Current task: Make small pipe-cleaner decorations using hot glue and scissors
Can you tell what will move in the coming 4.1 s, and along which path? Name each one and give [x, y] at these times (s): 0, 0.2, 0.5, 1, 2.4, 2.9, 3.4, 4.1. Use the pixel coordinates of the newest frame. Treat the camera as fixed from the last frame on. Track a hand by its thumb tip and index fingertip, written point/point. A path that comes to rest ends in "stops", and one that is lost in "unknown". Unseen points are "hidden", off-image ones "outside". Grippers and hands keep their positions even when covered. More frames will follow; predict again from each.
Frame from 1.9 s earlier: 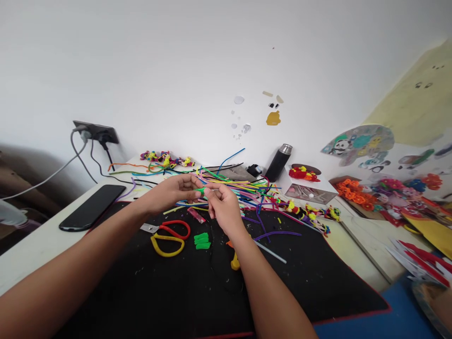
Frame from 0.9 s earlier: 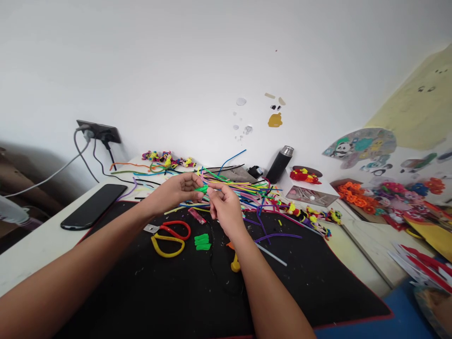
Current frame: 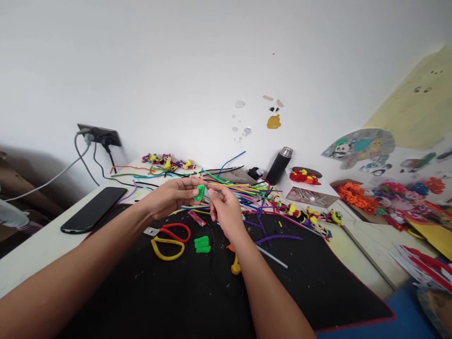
left hand: [202, 193]/[205, 186] [199, 188]/[200, 181] [197, 183]/[196, 178] [201, 190]/[201, 182] [201, 184]/[201, 187] [201, 186]/[201, 187] [200, 187]/[204, 185] [204, 192]/[202, 193]
right hand: [209, 188]/[207, 190] [209, 188]/[207, 190] [207, 189]/[206, 191] [202, 192]/[202, 195] [202, 193]/[203, 198] [204, 193]/[205, 198] [204, 193]/[205, 199] [202, 193]/[201, 197]

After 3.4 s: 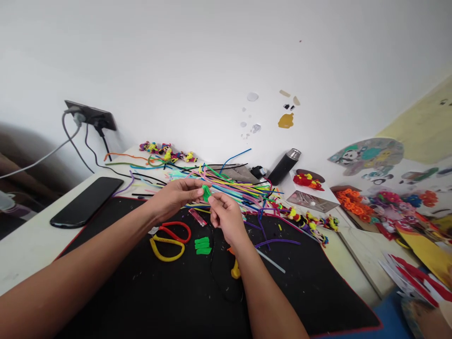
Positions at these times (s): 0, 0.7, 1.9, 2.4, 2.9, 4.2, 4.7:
green pipe-cleaner decoration: [206, 193] [206, 193] [200, 185] [195, 176] [178, 158] [188, 158] [196, 170]
left hand: [207, 192]/[210, 188] [210, 197]/[208, 196] [202, 185]/[198, 181] [197, 177]/[194, 175] [182, 160]/[181, 159] [190, 158]/[188, 157] [197, 172]/[193, 172]
right hand: [209, 196]/[209, 201] [208, 197]/[205, 199] [213, 194]/[208, 200] [206, 197]/[203, 205] [199, 217]/[197, 223] [191, 209]/[188, 212] [203, 207]/[200, 209]

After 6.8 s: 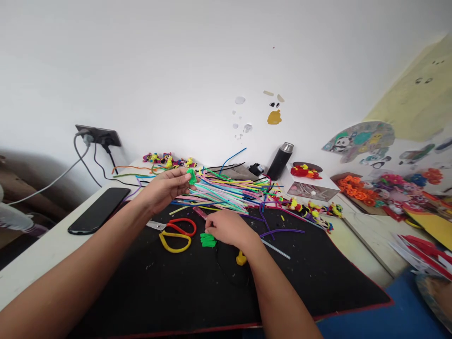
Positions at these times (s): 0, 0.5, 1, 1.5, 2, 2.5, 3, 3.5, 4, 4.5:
green pipe-cleaner decoration: [191, 176] [191, 175] [183, 167] [186, 171] [188, 173] [190, 175] [184, 170] [194, 178] stops
yellow hot glue gun: [241, 257] [241, 257] [241, 257] [241, 236] [243, 235] [244, 213] [224, 182] [234, 185] [228, 187] [229, 192]
left hand: [193, 176]/[189, 177] [192, 174]/[189, 176] [183, 168]/[183, 168] [187, 172]/[187, 172] [187, 174]/[189, 172] [191, 175]/[189, 175] [186, 170]/[184, 172] [195, 179]/[192, 178] stops
right hand: [207, 230]/[208, 232] [205, 227]/[206, 229] [214, 223]/[213, 225] [241, 249]/[249, 258] [239, 239]/[250, 252] [247, 214]/[241, 221] [225, 182]/[221, 190] [234, 184]/[227, 194] [225, 188]/[215, 195] [230, 190]/[218, 199]

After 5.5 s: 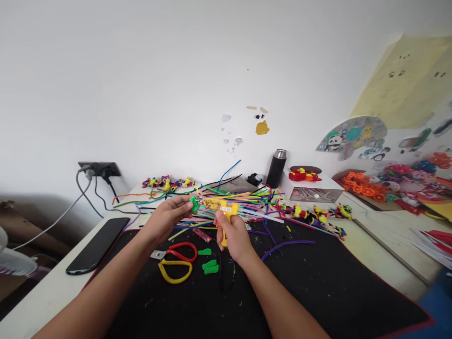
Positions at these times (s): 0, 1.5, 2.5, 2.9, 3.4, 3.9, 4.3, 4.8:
green pipe-cleaner decoration: [194, 204] [194, 204] [191, 200] [190, 199] [189, 199] [185, 195] [188, 198] [209, 224]
yellow hot glue gun: [224, 209] [224, 210] [223, 209] [223, 209] [222, 210] [211, 220] [225, 208] [232, 205]
left hand: [196, 204]/[195, 201] [197, 205]/[197, 202] [192, 201]/[192, 198] [192, 200]/[192, 196] [191, 199]/[191, 196] [188, 197]/[185, 193] [190, 200]/[188, 196] [211, 224]/[217, 220]
right hand: [216, 209]/[215, 226] [216, 209]/[217, 228] [215, 211]/[217, 234] [215, 211]/[217, 234] [212, 212]/[215, 233] [201, 222]/[204, 238] [222, 206]/[211, 216] [232, 200]/[217, 206]

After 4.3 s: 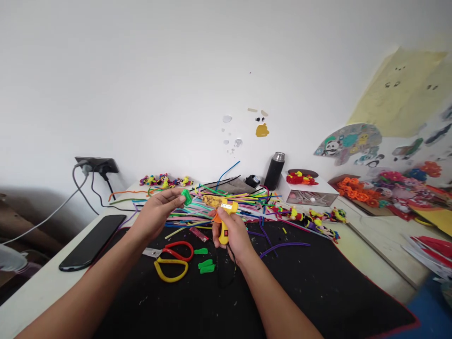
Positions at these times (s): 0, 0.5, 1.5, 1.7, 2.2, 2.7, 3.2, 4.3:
green pipe-cleaner decoration: [186, 197] [207, 224] [206, 226] [184, 196] [190, 201] stops
left hand: [188, 199]/[187, 195] [209, 223]/[215, 219] [207, 227]/[210, 224] [183, 194]/[181, 194] [191, 201]/[190, 198] [194, 204]/[194, 200] [196, 204]/[195, 200] [193, 202]/[192, 198]
right hand: [221, 206]/[209, 216] [230, 200]/[215, 206] [229, 200]/[215, 209] [228, 201]/[215, 212] [217, 208]/[208, 222] [216, 209]/[210, 226] [216, 210]/[211, 228] [215, 210]/[212, 230]

